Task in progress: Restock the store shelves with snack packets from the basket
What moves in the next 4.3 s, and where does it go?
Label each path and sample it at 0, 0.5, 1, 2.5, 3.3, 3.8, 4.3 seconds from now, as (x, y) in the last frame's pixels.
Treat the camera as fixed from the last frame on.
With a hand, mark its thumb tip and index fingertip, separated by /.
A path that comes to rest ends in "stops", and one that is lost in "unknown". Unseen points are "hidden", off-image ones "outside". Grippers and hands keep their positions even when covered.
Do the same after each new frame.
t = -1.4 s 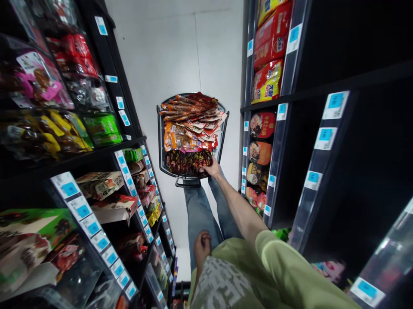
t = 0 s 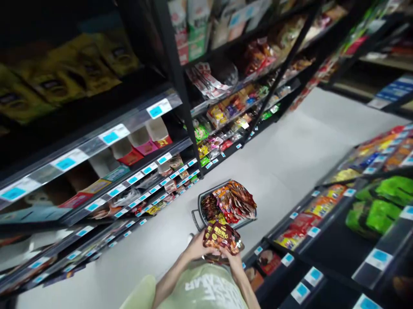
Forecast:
stack of dark red snack packets: (221, 239) (184, 297) outside outside outside outside (173, 305)
left hand: (216, 251)/(213, 232) outside/(176, 293) outside/(132, 307) outside outside outside outside/(158, 308)
right hand: (220, 246)/(224, 239) (188, 302)/(191, 279) outside/(163, 291) outside/(191, 281) (195, 303)/(197, 274) outside/(193, 276) (189, 307)/(192, 280)

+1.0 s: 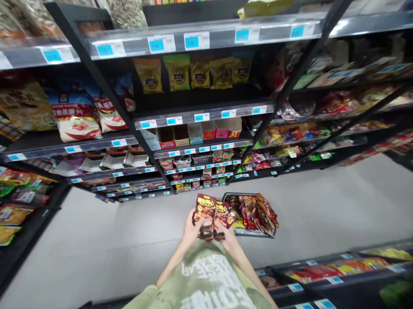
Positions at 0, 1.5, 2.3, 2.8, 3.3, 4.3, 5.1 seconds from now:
stack of dark red snack packets: (213, 216) (233, 226) (228, 224) (230, 223) (228, 220) (237, 223) (237, 221)
left hand: (203, 217)/(199, 210) (229, 231)/(224, 224) (220, 227)/(215, 223) (223, 224)/(219, 222) (220, 222)/(213, 220) (225, 228)/(222, 220) (228, 217)/(224, 212)
right hand: (216, 222)/(218, 214) (243, 227)/(242, 216) (248, 223)/(246, 216) (244, 225)/(243, 215) (242, 224)/(243, 216) (264, 224)/(263, 214) (241, 226)/(241, 215)

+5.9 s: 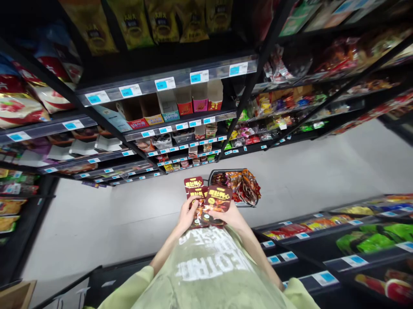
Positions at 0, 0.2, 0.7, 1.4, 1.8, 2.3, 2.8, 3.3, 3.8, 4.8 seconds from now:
stack of dark red snack packets: (206, 203) (205, 203) (204, 202) (205, 201) (210, 205) (206, 206) (204, 199) (201, 199) (202, 199) (205, 215)
left hand: (197, 200)/(200, 198) (194, 202)/(198, 201) (199, 204)/(200, 199) (199, 199)/(201, 192) (200, 199)/(207, 198) (194, 201)/(200, 200) (197, 202)/(200, 200) (195, 200)/(194, 196) (196, 197)/(186, 181) (194, 184)/(203, 187)
right hand: (210, 212)/(212, 199) (204, 213)/(207, 200) (208, 215)/(209, 198) (236, 203)/(234, 191) (222, 217)/(221, 206) (215, 204)/(214, 196) (202, 188)/(203, 180) (224, 173)/(221, 172) unknown

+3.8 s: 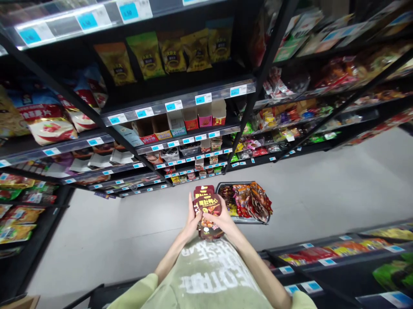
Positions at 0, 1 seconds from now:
stack of dark red snack packets: (208, 211) (210, 227)
left hand: (201, 209)/(192, 193) (199, 195)/(208, 199)

